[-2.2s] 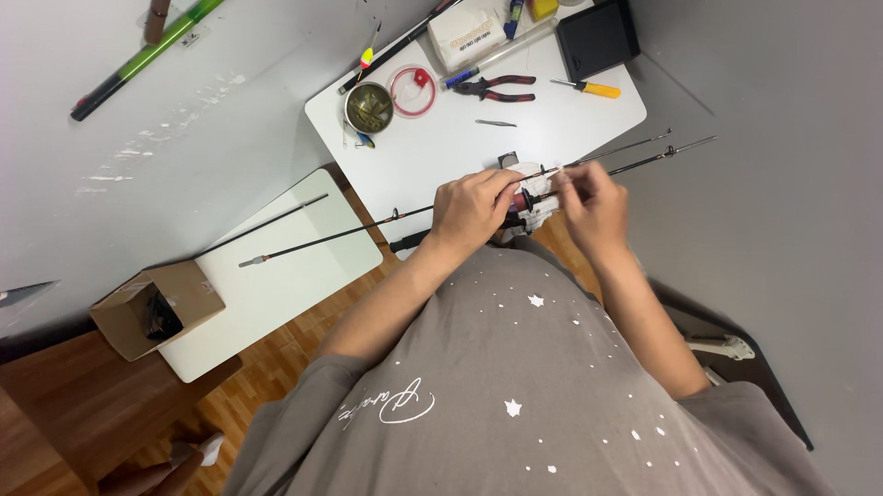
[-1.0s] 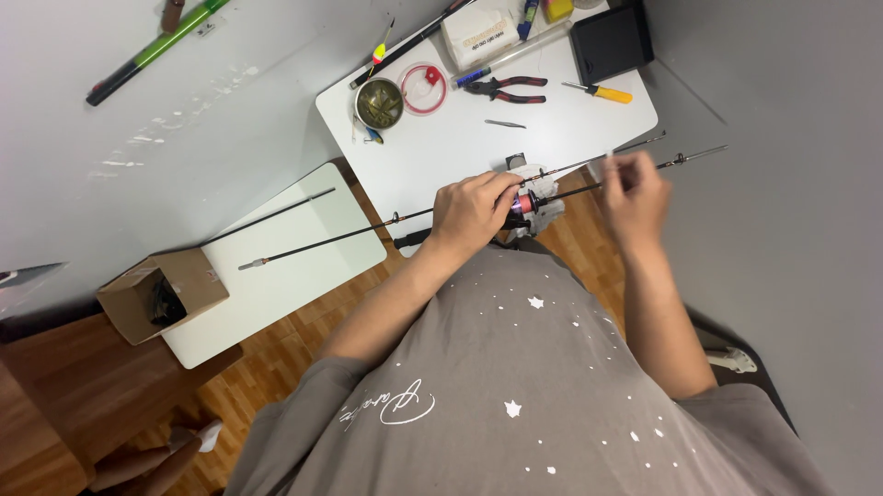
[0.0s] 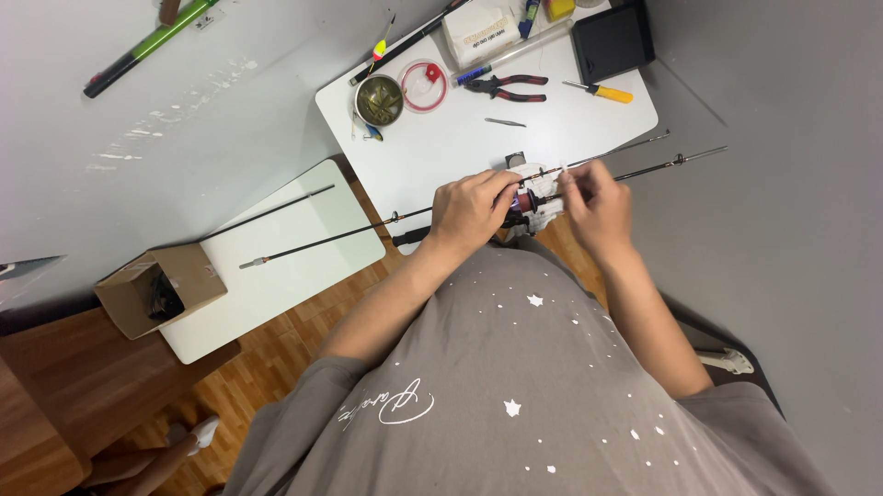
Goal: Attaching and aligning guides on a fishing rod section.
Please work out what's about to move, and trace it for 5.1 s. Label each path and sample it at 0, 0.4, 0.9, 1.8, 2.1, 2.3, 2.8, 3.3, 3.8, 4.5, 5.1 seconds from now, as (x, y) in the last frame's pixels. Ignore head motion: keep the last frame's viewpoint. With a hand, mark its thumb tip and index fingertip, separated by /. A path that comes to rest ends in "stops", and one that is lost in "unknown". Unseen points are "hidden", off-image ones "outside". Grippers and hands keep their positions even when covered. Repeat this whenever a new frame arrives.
thin black fishing rod section with guides: (453, 200) (452, 201) (453, 202) (448, 203) (439, 209) (411, 222) (409, 241) (416, 246) (414, 241) stops
white cotton swab: (566, 175) (648, 142) (664, 142) (668, 135) (649, 138) (604, 149) (600, 146) (572, 165) (571, 167) (575, 168) (587, 165)
left hand: (513, 186)/(516, 177) (513, 184)/(514, 179) (514, 185)/(513, 182) (511, 188)/(505, 187) (512, 191)/(512, 177) (530, 195)/(524, 179) (521, 186)/(520, 185) stops
right hand: (561, 175)/(569, 182) (643, 145)/(645, 157) (661, 145)/(662, 156) (663, 138)/(656, 141) (652, 142)/(640, 152) (605, 149)/(601, 153) (590, 153)/(593, 145) (572, 165)/(581, 167) (569, 171)/(581, 176) (575, 171)/(587, 175) (586, 165)/(598, 172)

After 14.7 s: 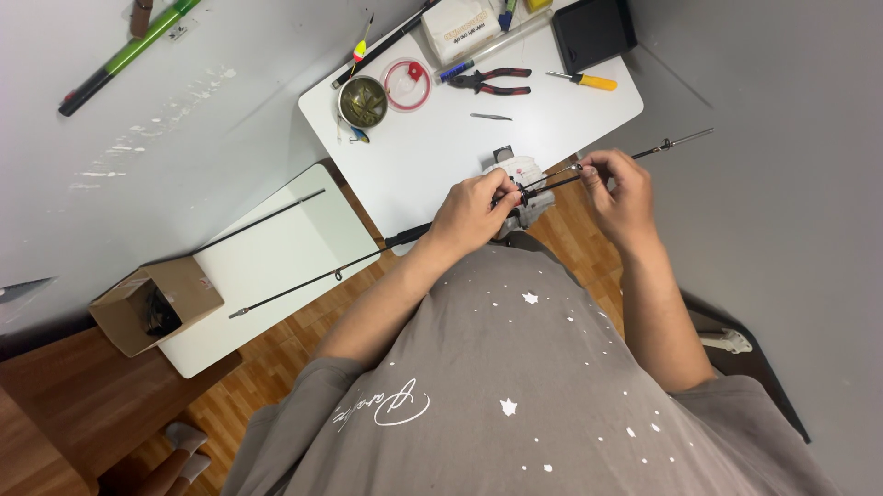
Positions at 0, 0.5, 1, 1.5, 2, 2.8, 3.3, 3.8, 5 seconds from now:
thin black fishing rod section with guides: (406, 240) (402, 236) (395, 232) (391, 231) (384, 233) (383, 232) (392, 231) (388, 234) (373, 229)

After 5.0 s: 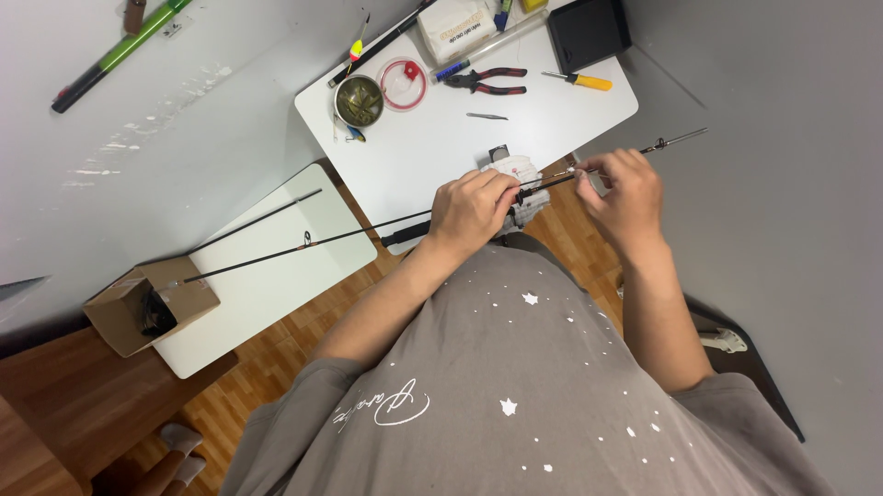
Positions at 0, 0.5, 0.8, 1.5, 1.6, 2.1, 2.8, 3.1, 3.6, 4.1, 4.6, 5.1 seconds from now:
thin black fishing rod section with guides: (373, 227) (370, 229) (377, 228) (385, 226) (385, 226) (386, 225) (387, 223) (386, 224) (384, 224) (386, 220) (388, 220) (397, 221)
white cotton swab: (581, 171) (581, 172) (585, 168) (597, 170) stops

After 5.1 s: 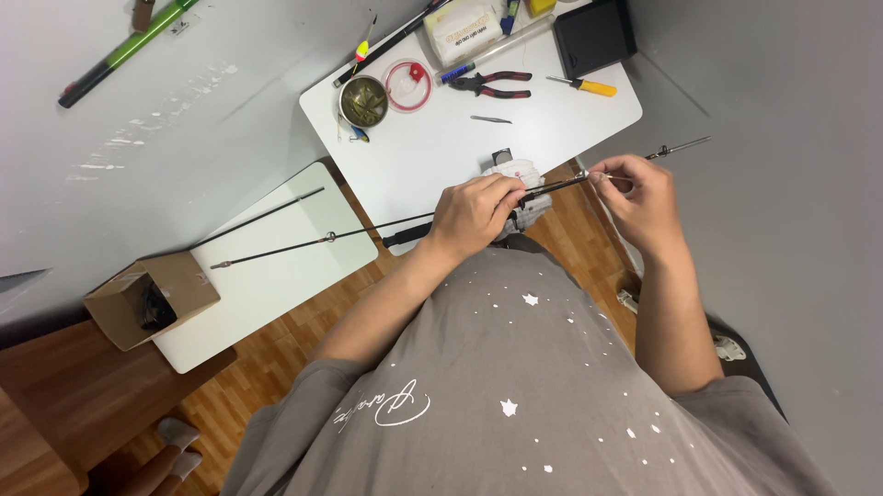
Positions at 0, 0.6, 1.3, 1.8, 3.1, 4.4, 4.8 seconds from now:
thin black fishing rod section with guides: (399, 222) (396, 225) (394, 226) (395, 228) (388, 223) (418, 243) (416, 241)
white cotton swab: (603, 176) (599, 177) (598, 176) (597, 177) (592, 175) (584, 176) (583, 175)
right hand: (593, 175)/(593, 172) (590, 174)/(592, 170) (591, 175)/(595, 172) (588, 170)/(593, 169) (584, 172)/(592, 171) (573, 170)/(584, 174) (572, 172)/(581, 173)

